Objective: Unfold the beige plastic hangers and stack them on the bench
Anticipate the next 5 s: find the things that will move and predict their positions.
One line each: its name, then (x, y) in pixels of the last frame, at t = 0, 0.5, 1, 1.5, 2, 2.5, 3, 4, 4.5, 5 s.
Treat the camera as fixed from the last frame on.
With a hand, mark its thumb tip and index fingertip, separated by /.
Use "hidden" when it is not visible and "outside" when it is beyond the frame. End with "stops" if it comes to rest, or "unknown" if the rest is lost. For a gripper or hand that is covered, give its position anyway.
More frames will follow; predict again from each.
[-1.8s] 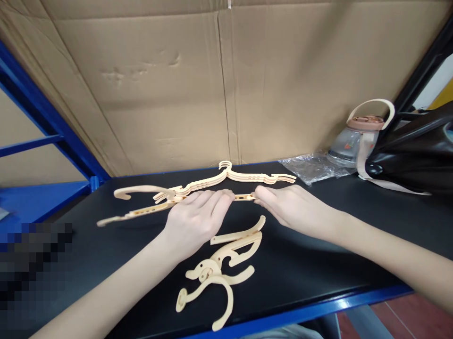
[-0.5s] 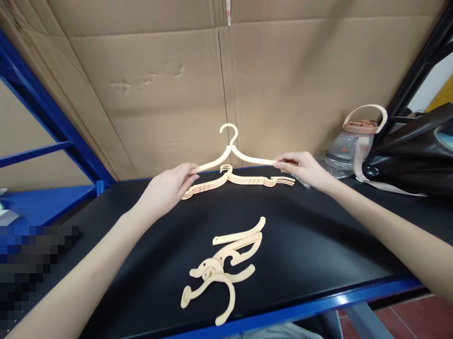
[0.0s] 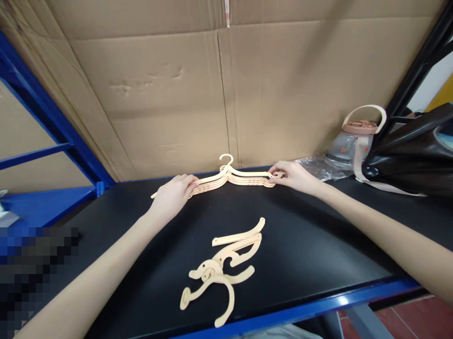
beige hanger hook: (218, 279) (218, 279) (218, 279) (218, 279) (218, 279) (218, 279) (218, 279) (236, 235) (232, 225) (247, 202)
long beige hanger arm: (240, 235) (240, 235) (240, 235) (240, 235) (240, 235) (240, 235) (240, 235) (237, 218) (243, 218) (243, 218)
long beige hanger arm: (235, 247) (235, 247) (235, 247) (235, 247) (235, 247) (235, 247) (235, 247) (237, 225) (243, 224) (243, 224)
notched beige hanger tip: (234, 279) (234, 279) (234, 279) (234, 279) (234, 279) (234, 279) (234, 279) (229, 243) stops
notched beige hanger tip: (241, 257) (241, 257) (241, 257) (241, 257) (241, 257) (241, 257) (241, 257) (247, 238) stops
left hand: (196, 183)/(197, 186) (198, 185)/(199, 188) (197, 187)/(194, 185) (196, 186)/(194, 191) (196, 186)/(193, 189) (198, 182)/(193, 179) (224, 207)/(227, 207) (235, 248)/(224, 234) (227, 227)/(225, 231) (240, 209)/(237, 219)
right hand: (269, 179)/(270, 176) (267, 179)/(270, 179) (268, 181)/(270, 179) (267, 179)/(271, 182) (267, 179)/(272, 182) (266, 178)/(270, 176) (247, 232)/(239, 217) (244, 230)/(242, 230) (246, 204)/(239, 207) (242, 211)/(241, 220)

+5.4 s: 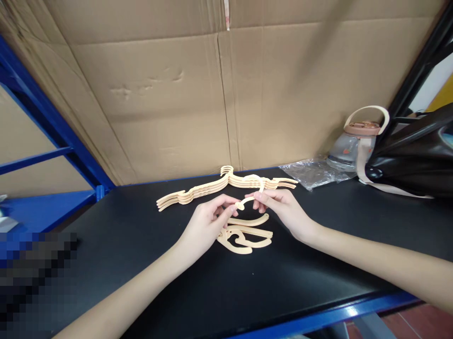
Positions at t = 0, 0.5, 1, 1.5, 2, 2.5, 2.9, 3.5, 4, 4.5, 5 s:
beige hanger hook: (256, 196) (268, 179) (268, 181) (265, 183) (265, 185) (263, 187) (265, 186) (270, 198) (269, 232) (266, 237) (266, 239)
long beige hanger arm: (246, 222) (245, 222) (243, 222) (232, 202) (222, 197) (223, 201) (222, 199) (232, 213) (235, 213) (238, 216) (231, 212)
left hand: (238, 207)/(240, 207) (238, 221)/(241, 222) (233, 219)/(238, 224) (222, 205)/(227, 206) (218, 199)/(220, 199) (229, 200)/(228, 203) (227, 207)/(230, 197) (234, 210)/(231, 225) (233, 215)/(232, 225) (244, 212)/(235, 227) (240, 211)/(242, 218)
right hand: (255, 194)/(255, 210) (264, 177)/(261, 186) (263, 179)/(260, 189) (261, 179)/(258, 190) (264, 180)/(258, 190) (259, 184)/(259, 189) (256, 192)/(264, 186) (265, 202)/(258, 201) (258, 219)/(252, 228) (259, 231)/(250, 236) (259, 232)/(252, 231)

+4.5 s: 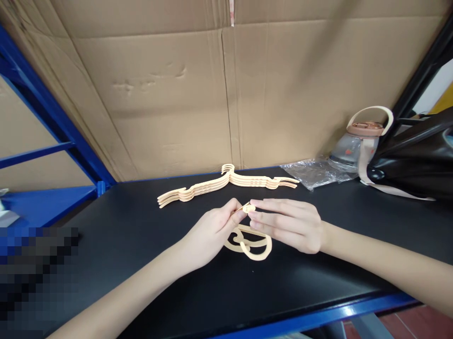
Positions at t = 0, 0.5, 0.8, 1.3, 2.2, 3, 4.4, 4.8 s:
beige hanger hook: (266, 235) (266, 238) (268, 242) (280, 225) (271, 238) (272, 224) (261, 208) (243, 185)
long beige hanger arm: (239, 214) (232, 209) (228, 216) (211, 235) (213, 243) (213, 242) (227, 222) (219, 216)
left hand: (246, 210)/(235, 225) (242, 209)/(243, 216) (249, 218)/(244, 221) (245, 217)/(242, 228) (250, 216)/(238, 235) (249, 218)/(250, 236) (244, 219)/(243, 221) (236, 207)/(236, 206)
right hand: (260, 228)/(251, 234) (260, 230)/(253, 229) (260, 234)/(253, 230) (262, 222)/(259, 220) (259, 230)/(254, 230) (262, 229)/(253, 225) (252, 218)/(254, 218) (251, 213)/(254, 216)

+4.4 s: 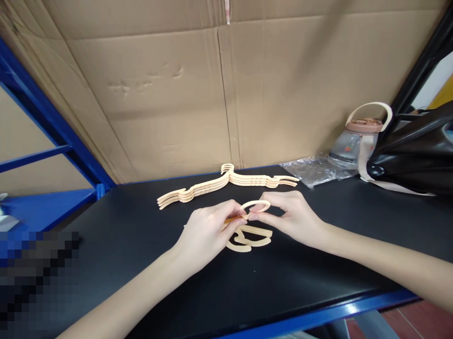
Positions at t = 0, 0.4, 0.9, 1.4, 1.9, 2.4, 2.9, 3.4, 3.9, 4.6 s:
beige hanger hook: (260, 208) (242, 185) (225, 171) (216, 166) (223, 175) (230, 169) (234, 173) (231, 176) (246, 185) (237, 187)
long beige hanger arm: (226, 222) (219, 216) (214, 202) (209, 195) (211, 198) (217, 197) (218, 201) (221, 201) (217, 209) (205, 214)
long beige hanger arm: (249, 229) (249, 229) (243, 229) (249, 210) (260, 204) (255, 197) (241, 215) (250, 206) (256, 206) (259, 202)
left hand: (244, 219)/(243, 221) (236, 207)/(235, 206) (223, 189)/(224, 189) (215, 184)/(218, 182) (222, 193)/(223, 191) (229, 197)/(227, 192) (229, 200)/(229, 197) (227, 196)/(231, 199) (236, 200)/(240, 208) (227, 205)/(228, 215)
right hand: (252, 218)/(254, 218) (251, 213)/(253, 216) (248, 230)/(247, 221) (259, 204)/(261, 209) (257, 190)/(274, 203) (263, 181)/(271, 197) (253, 219)/(242, 215) (256, 208)/(255, 211) (255, 210)/(263, 207) (257, 206)/(261, 203)

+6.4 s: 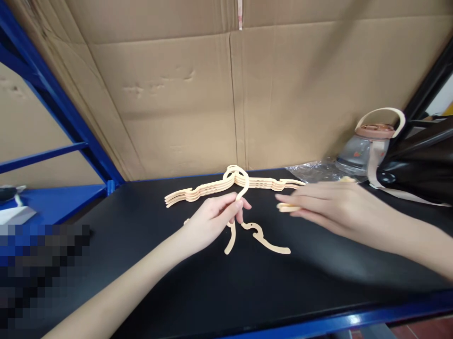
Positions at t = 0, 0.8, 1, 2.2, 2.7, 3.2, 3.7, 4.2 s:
beige hanger hook: (246, 185) (257, 196) (261, 198) (263, 211) (257, 211) (261, 198) (273, 172) (284, 163)
long beige hanger arm: (212, 213) (218, 220) (220, 218) (221, 225) (218, 225) (219, 221) (240, 190) (246, 181)
long beige hanger arm: (311, 200) (276, 210) (276, 212) (277, 221) (276, 222) (273, 219) (273, 193) (282, 184)
left hand: (241, 202)/(248, 212) (250, 211)/(246, 222) (251, 215)/(254, 222) (257, 228)/(253, 234) (253, 228)/(254, 231) (253, 213)/(251, 217) (210, 176)/(211, 172) (214, 246)/(214, 220)
right hand: (295, 224)/(289, 216) (261, 218)/(265, 221) (262, 219)/(265, 222) (263, 231)/(262, 233) (260, 228)/(262, 230) (255, 221)/(254, 219) (266, 197)/(268, 201) (274, 187)/(274, 189)

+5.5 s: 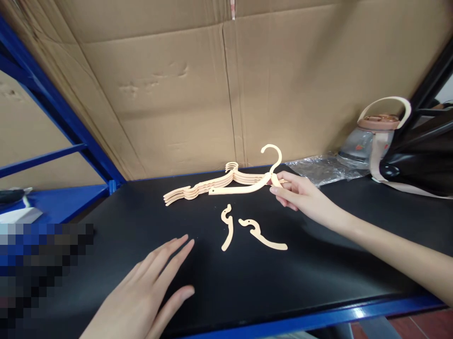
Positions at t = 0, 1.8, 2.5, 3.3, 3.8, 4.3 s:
beige hanger hook: (278, 158) (282, 152) (286, 148) (285, 149) (287, 147) (284, 150)
long beige hanger arm: (241, 189) (241, 187) (242, 183) (244, 184) (247, 178) (242, 181)
long beige hanger arm: (277, 184) (281, 179) (283, 175) (283, 176) (284, 173) (280, 176)
right hand: (269, 188)/(273, 191) (275, 183)/(273, 187) (277, 180)/(274, 182) (275, 180)/(274, 182) (275, 176)/(275, 177) (276, 176)/(275, 182)

